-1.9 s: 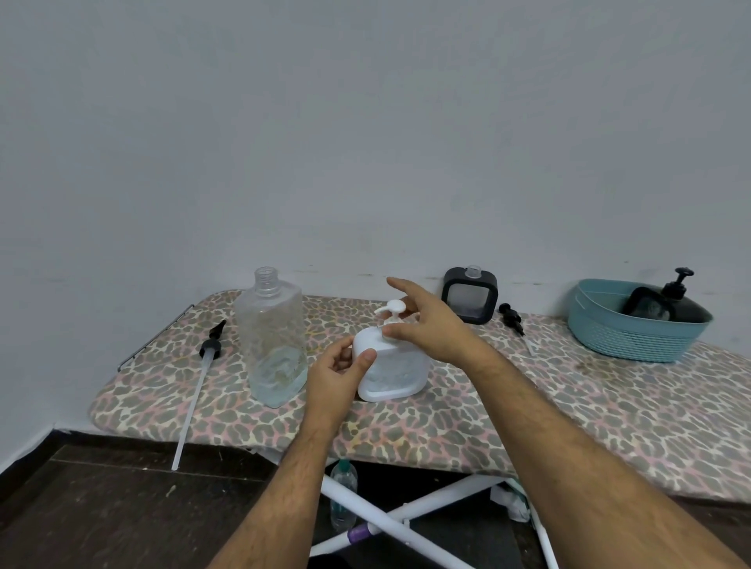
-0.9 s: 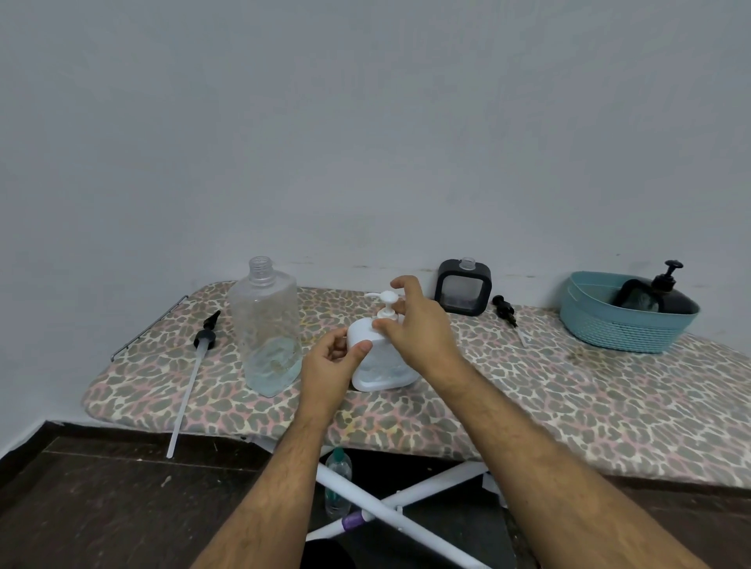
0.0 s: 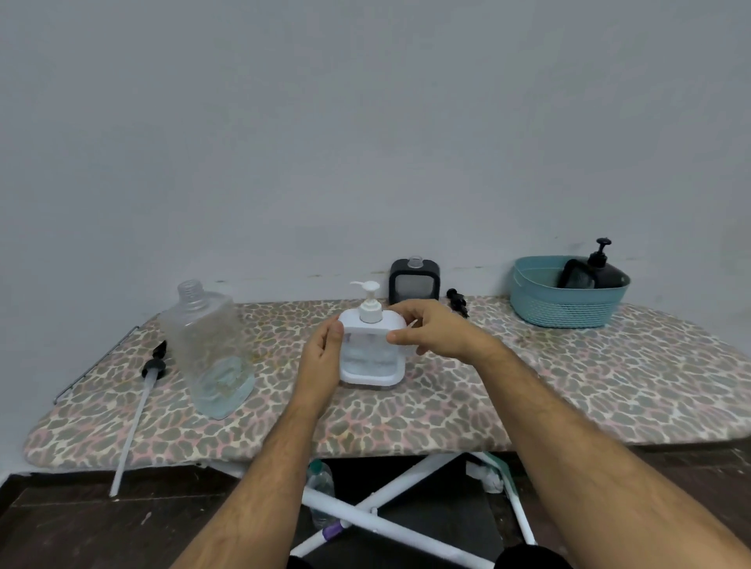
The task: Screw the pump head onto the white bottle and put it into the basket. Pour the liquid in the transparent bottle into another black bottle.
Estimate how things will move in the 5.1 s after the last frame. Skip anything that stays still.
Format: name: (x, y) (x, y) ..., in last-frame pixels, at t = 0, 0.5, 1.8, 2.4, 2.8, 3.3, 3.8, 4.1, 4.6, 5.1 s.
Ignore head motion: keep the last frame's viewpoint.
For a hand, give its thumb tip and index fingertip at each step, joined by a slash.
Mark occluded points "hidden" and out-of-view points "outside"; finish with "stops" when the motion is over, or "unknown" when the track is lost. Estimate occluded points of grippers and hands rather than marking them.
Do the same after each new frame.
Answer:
white pump bottle: (372, 347) (489, 288) (558, 277) stops
black square bottle with clear window: (414, 283) (414, 283) (414, 283) (414, 283) (414, 283) (414, 283) (414, 283) (413, 284) (397, 314) (381, 348)
left hand: (338, 320)/(350, 316) (461, 253)/(476, 259) (557, 272)/(548, 274) (563, 265)/(552, 260) (502, 272)/(497, 267) (399, 310)/(391, 299) (398, 287)/(379, 274) (400, 293)/(398, 278) (370, 321)/(380, 298) (352, 358)/(356, 326)
right hand: (387, 336)/(382, 318) (500, 275)/(512, 266) (550, 281)/(574, 277) (580, 273)/(580, 279) (521, 268)/(520, 275) (426, 314)/(429, 318) (427, 288)/(443, 270) (429, 288)/(431, 267) (403, 313)/(415, 299) (381, 354)/(400, 330)

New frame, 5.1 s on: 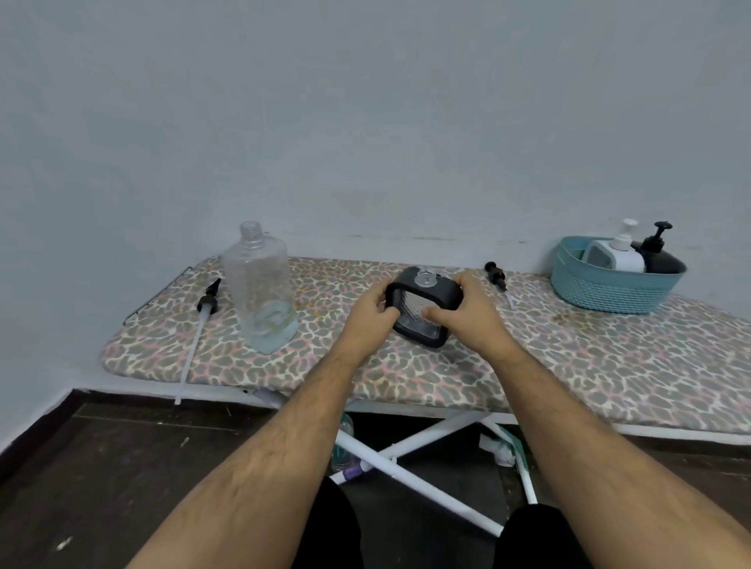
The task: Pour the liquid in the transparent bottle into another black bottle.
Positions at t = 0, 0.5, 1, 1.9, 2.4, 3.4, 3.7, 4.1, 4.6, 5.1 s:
black square bottle with clear window: (422, 306) (423, 312) (406, 313) (419, 314) (430, 314) stops
large transparent bottle: (261, 290) (261, 290) (259, 280) (317, 276) (359, 280) (357, 278) (357, 275) (356, 270) stops
left hand: (394, 313)/(400, 283) (380, 317)/(372, 292) (277, 286)/(242, 283) (331, 295)/(299, 262) (353, 302)/(349, 259) (346, 299)/(370, 258) (341, 289)/(372, 252) (337, 284)/(374, 250) stops
right hand: (422, 312)/(443, 292) (422, 315)/(439, 297) (405, 314)/(424, 298) (413, 330)/(435, 298) (422, 328)/(446, 295) (422, 328)/(445, 302) stops

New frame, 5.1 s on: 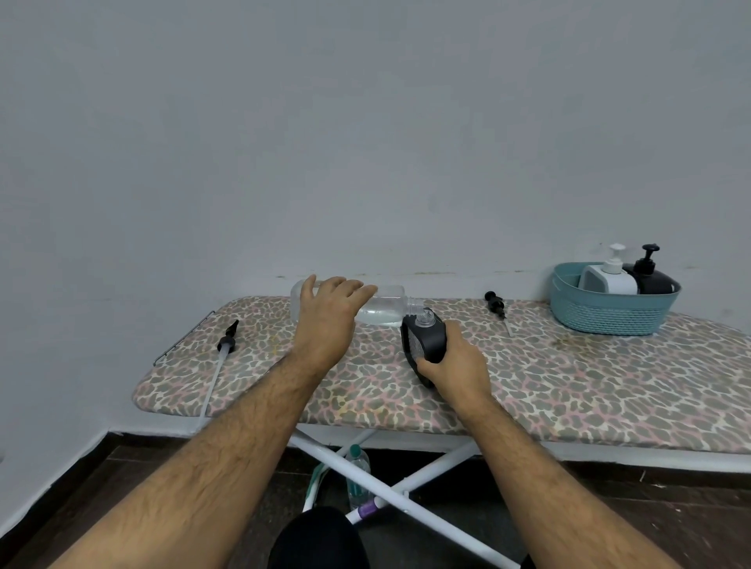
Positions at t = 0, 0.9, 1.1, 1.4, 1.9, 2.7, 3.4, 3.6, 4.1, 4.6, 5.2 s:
left hand: (338, 317)/(369, 286) (339, 314)/(370, 283) (339, 314)/(369, 284) (340, 314)/(370, 284) (339, 313)/(370, 284) (339, 312)/(371, 283) (339, 312)/(373, 282) (340, 312)/(373, 281) (342, 307)/(374, 279) (341, 305)/(375, 278) (354, 327)/(341, 293)

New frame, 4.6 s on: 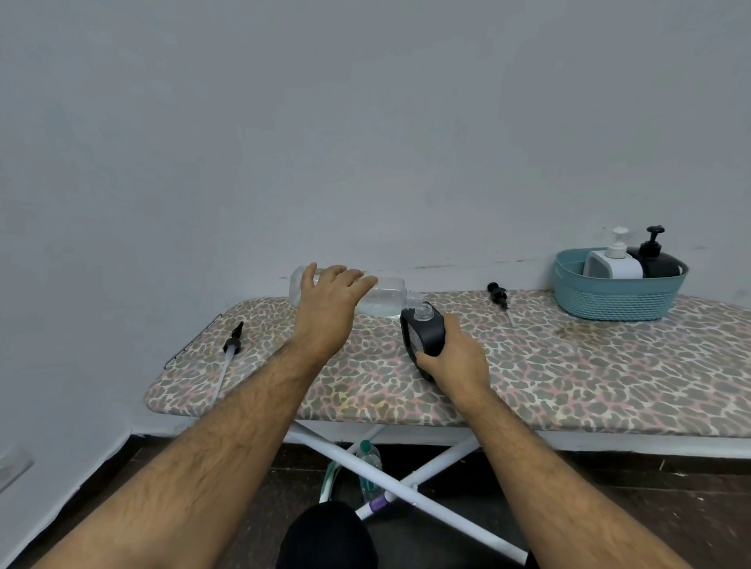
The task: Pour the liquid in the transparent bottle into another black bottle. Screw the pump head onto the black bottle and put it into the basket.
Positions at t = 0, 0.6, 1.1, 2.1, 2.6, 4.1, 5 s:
black pump head with short tube: (499, 296) (499, 296) (499, 296) (499, 296) (499, 296) (474, 296) (425, 290)
large transparent bottle: (356, 293) (350, 305) (302, 314) stops
left hand: (337, 303)/(370, 275) (352, 324)/(338, 290) (318, 320)/(287, 302) (400, 339)/(381, 313) (421, 342)/(399, 313) (432, 340)/(415, 313) (432, 345)/(416, 317)
right hand: (418, 353)/(437, 328) (419, 350)/(436, 327) (418, 350)/(439, 321) (430, 358)/(438, 323) (447, 354)/(451, 300) (466, 291)/(475, 297) (424, 296)/(419, 284)

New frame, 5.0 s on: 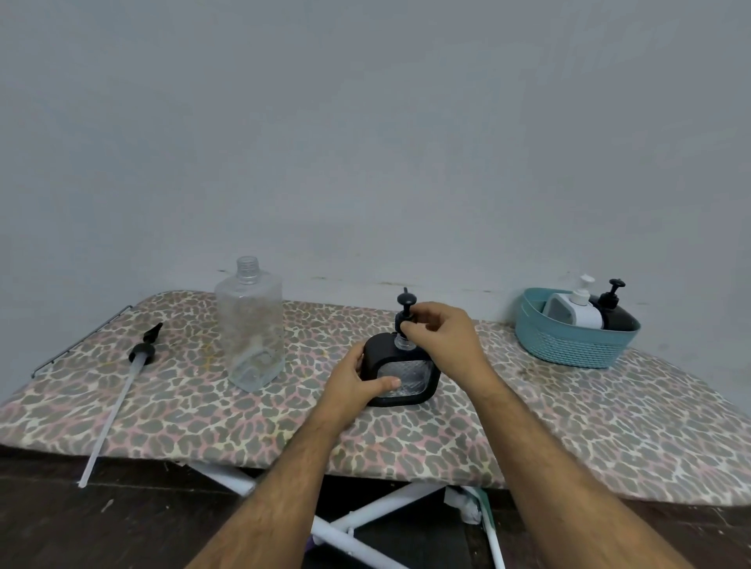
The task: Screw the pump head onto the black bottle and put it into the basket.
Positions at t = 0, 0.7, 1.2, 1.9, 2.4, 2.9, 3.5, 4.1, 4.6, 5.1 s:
left hand: (403, 381)/(385, 344) (403, 381)/(385, 344) (387, 357)/(372, 333) (389, 359)/(370, 336) (388, 358)/(370, 336) (389, 359)/(370, 338) (389, 359)/(370, 337) (389, 358)/(371, 338) stops
right hand: (402, 325)/(399, 311) (409, 334)/(405, 317) (396, 337)/(416, 325) (399, 333)/(425, 278) (409, 328)/(421, 280) (409, 336)/(431, 286) (407, 336)/(426, 284) (409, 337)/(419, 287) (401, 341)/(417, 293) (403, 341)/(413, 287)

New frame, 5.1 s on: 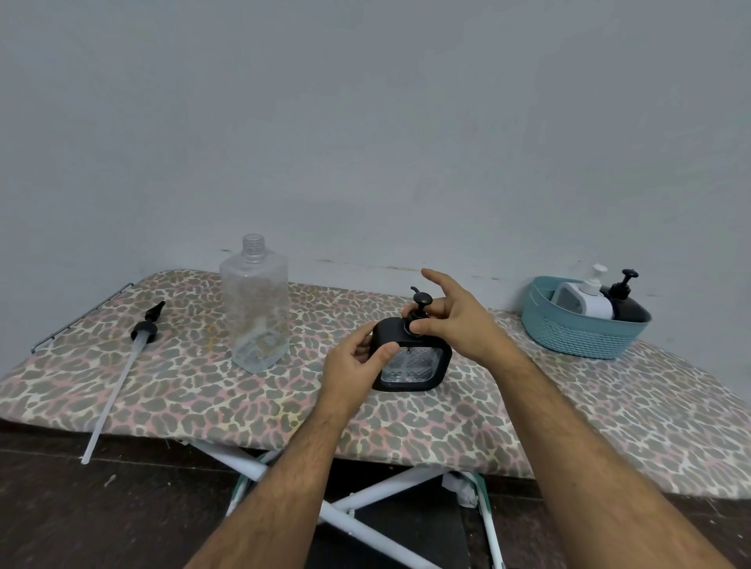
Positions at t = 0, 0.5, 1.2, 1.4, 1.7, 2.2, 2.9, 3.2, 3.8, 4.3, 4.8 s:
black square bottle with clear window: (411, 355) (408, 356) (407, 356) (405, 357) (407, 357) (410, 353) (489, 313) (536, 284) (577, 274) (565, 290) (560, 297)
black pump head with short tube: (419, 312) (420, 308) (420, 309) (420, 309) (420, 309) (418, 311) (497, 268) (547, 241) (593, 238) (571, 265) (566, 276)
left hand: (397, 344)/(383, 323) (397, 344)/(381, 323) (395, 345)/(378, 324) (395, 345)/(377, 323) (395, 344)/(378, 321) (389, 337)/(376, 317) (461, 286)/(469, 283) (511, 253)/(512, 262) (555, 231)/(587, 243) (555, 261)/(566, 275) (554, 284)/(548, 272)
right hand: (411, 326)/(423, 270) (405, 323)/(424, 279) (408, 325)/(428, 290) (407, 323)/(429, 290) (405, 324)/(427, 289) (435, 341)/(434, 314) (508, 306)/(506, 289) (545, 275)/(552, 265) (575, 262)/(596, 262) (554, 287)/(577, 292) (573, 295)/(577, 299)

